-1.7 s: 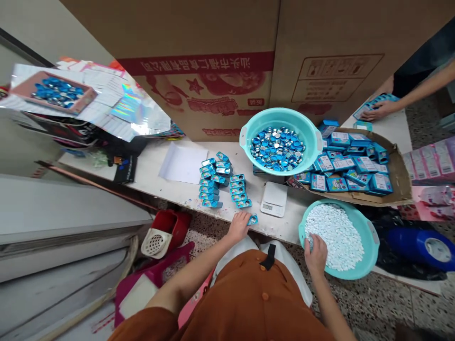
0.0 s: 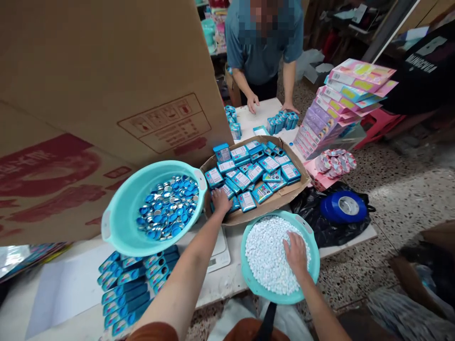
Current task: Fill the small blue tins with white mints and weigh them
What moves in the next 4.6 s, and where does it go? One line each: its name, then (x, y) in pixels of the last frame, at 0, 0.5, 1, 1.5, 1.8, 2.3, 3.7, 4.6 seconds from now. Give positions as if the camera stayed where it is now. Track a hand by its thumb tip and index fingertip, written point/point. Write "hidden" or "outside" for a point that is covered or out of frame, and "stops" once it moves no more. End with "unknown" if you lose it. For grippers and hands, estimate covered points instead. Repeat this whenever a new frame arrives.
small blue tin: (232, 203) (237, 207) (240, 247) (252, 267) (265, 273) (273, 281) (280, 268) (282, 266)
handful of white mints: hidden hidden hidden (278, 253) (291, 255) (292, 267) (298, 266) (295, 271)
left hand: (231, 200)/(222, 189) (242, 216)/(231, 197) (249, 260)/(239, 237) (261, 275)/(257, 261) (267, 280)/(267, 263) (268, 289)/(277, 271) (283, 275)/(284, 259) (286, 273)/(286, 256)
right hand: (284, 241)/(286, 232) (278, 236)/(282, 228) (270, 245)/(271, 240) (276, 238)/(271, 245) (294, 239)/(291, 246) (303, 248)/(296, 258) (309, 249)/(298, 255) (309, 250)/(298, 264)

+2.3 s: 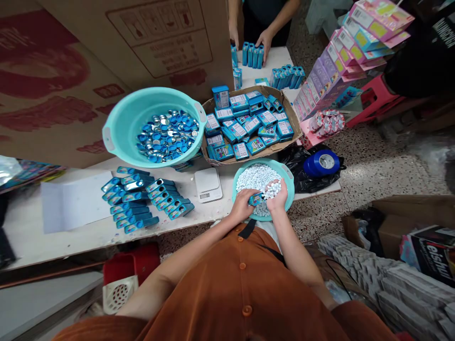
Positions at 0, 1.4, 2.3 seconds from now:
small blue tin: (256, 199) (263, 192) (265, 190)
left hand: (252, 204)/(260, 193) (264, 197)/(267, 186) (267, 195)/(268, 184)

